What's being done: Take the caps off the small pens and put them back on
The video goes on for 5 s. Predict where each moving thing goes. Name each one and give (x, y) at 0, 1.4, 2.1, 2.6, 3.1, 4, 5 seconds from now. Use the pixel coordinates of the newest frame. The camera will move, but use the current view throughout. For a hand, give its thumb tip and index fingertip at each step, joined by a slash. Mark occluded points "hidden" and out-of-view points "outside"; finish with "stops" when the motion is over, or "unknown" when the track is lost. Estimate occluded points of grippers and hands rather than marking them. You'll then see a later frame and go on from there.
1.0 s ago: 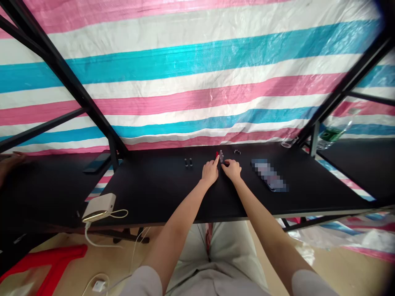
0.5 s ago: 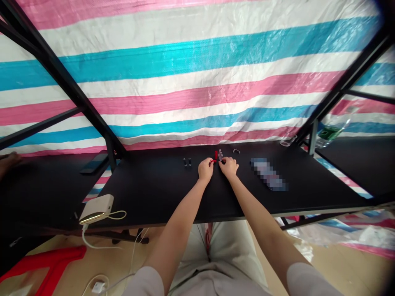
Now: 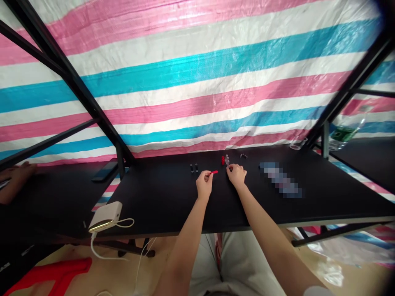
red pen cap: (215, 173) (216, 174) (216, 171) (202, 167) stops
red pen cap: hidden hidden hidden hidden hidden (224, 161) (213, 178)
small clear gray pen: (228, 165) (220, 175) (219, 174) (203, 171) stops
left hand: (213, 174)/(212, 173) (215, 178)/(216, 169) (209, 177)/(210, 170) (193, 176)/(195, 173) (194, 176)/(195, 173) (224, 173)/(224, 159) (212, 180)/(210, 180)
right hand: (228, 168)/(228, 169) (219, 174)/(220, 174) (215, 174)/(217, 174) (203, 171)/(204, 171) (201, 171)/(203, 170) (231, 165)/(230, 163) (224, 170)/(224, 165)

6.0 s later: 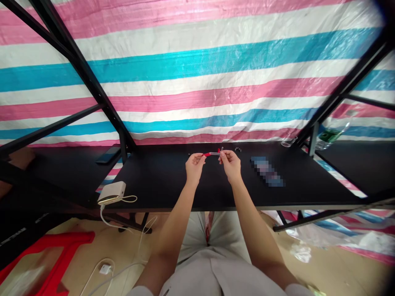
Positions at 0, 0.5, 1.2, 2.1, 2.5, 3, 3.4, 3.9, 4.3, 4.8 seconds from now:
red pen cap: (219, 150) (219, 150) (219, 150) (219, 150) (219, 150) (219, 150) (215, 153) (211, 161) (210, 160) (210, 155)
small clear gray pen: (214, 154) (214, 153) (211, 155) (204, 158) stops
small clear gray pen: (222, 150) (222, 150) (222, 150) (222, 150) (222, 150) (221, 149) (218, 154) (213, 161) (213, 160) (213, 156)
left hand: (205, 157)/(203, 155) (204, 154)/(203, 150) (206, 155)/(204, 152) (194, 167)/(195, 165) (194, 167)/(195, 166) (194, 167)/(195, 167) (194, 168)/(195, 167) (209, 164)/(211, 158) (209, 160)/(211, 158) (208, 154)/(207, 152)
right hand: (223, 153)/(221, 154) (222, 152)/(220, 153) (212, 156)/(213, 155) (202, 158)/(204, 158) (205, 159)/(206, 157) (218, 154)/(222, 152) (214, 155)/(215, 155) (210, 163)/(210, 163) (210, 162)/(211, 164) (213, 158)/(213, 158)

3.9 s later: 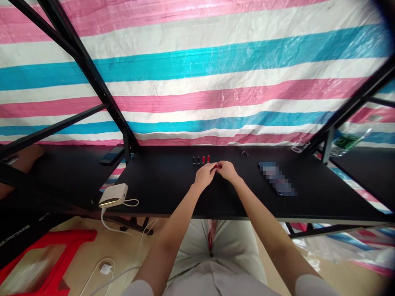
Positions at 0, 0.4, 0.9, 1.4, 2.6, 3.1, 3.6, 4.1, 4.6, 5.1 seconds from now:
red pen cap: (217, 166) (217, 165) (217, 159) (219, 159) (214, 157) stops
left hand: (216, 170)/(218, 163) (216, 166)/(218, 163) (215, 159)/(214, 157) (218, 159)/(218, 157) (205, 169)/(206, 169) stops
right hand: (217, 169)/(217, 168) (217, 167)/(217, 169) (220, 163)/(219, 163) (221, 162)/(219, 160) (213, 162)/(214, 162) (224, 168)/(223, 167) (225, 170)/(223, 168) (225, 171)/(223, 169) (224, 171)/(222, 169) (215, 165)/(216, 163)

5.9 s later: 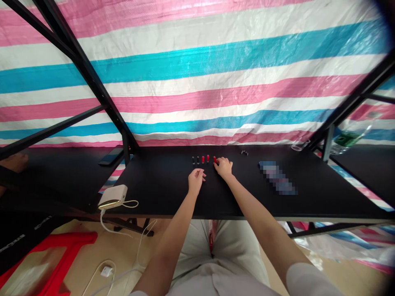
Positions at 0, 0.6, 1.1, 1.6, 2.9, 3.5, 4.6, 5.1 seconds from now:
red pen cap: (215, 160) (208, 166) (208, 165) (207, 165) (223, 152) stops
small clear gray pen: (217, 163) (211, 166) (213, 165) (213, 164) hidden hidden (228, 152) (228, 151)
left hand: (203, 171)/(204, 171) (206, 166)/(205, 164) (206, 164)/(205, 163) (204, 163)/(203, 163) (205, 168)/(206, 169) (205, 168)/(206, 169) (205, 169)/(206, 169) (213, 169)/(209, 156)
right hand: (215, 163)/(216, 163) (212, 168)/(211, 167) (216, 163)/(215, 169) (217, 163)/(217, 167) (223, 154)/(224, 154) (224, 155)/(225, 154) (227, 157)/(230, 151) (225, 163)/(224, 162)

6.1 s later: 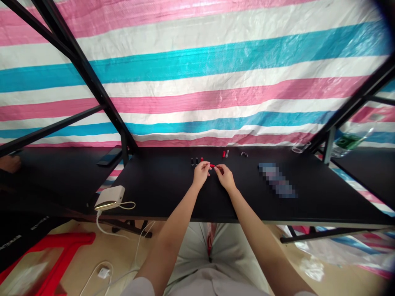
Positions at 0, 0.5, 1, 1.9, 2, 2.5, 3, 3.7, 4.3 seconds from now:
red pen cap: (212, 166) (209, 169) (207, 170) (206, 172) (206, 172) (213, 169) (225, 157) stops
small clear gray pen: (215, 167) (213, 169) (211, 170) (208, 171) (209, 172) hidden hidden hidden (228, 157)
left hand: (209, 165)/(210, 164) (206, 169)/(207, 167) (204, 168)/(205, 167) (205, 168)/(205, 170) stops
right hand: (217, 169)/(216, 168) (215, 170)/(215, 175) (215, 171)/(212, 170) (209, 173)/(208, 174) (208, 174)/(208, 175) (213, 171)/(214, 172) (224, 159)/(225, 159) stops

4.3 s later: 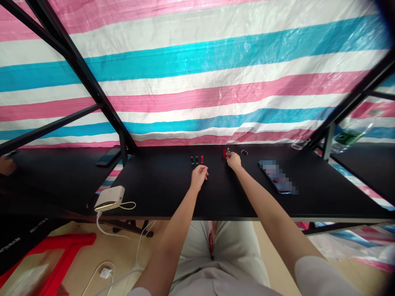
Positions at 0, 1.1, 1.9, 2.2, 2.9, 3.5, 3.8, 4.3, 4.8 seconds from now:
red pen cap: (202, 159) hidden (206, 163) (205, 163) (207, 165) (212, 169) (225, 157) stops
small clear gray pen: (202, 163) hidden (210, 165) (211, 165) (207, 164) (214, 168) (220, 164) (228, 157) (228, 158)
left hand: (207, 168)/(208, 169) (206, 161)/(206, 157) (208, 165)/(209, 166) (207, 166)/(207, 166) (210, 168)/(210, 168) stops
right hand: (227, 158)/(227, 157) (220, 163)/(218, 162) (214, 167)/(212, 168) (213, 168)/(211, 164) (213, 167)/(210, 167) (213, 171)/(212, 171) (225, 161)/(226, 161) stops

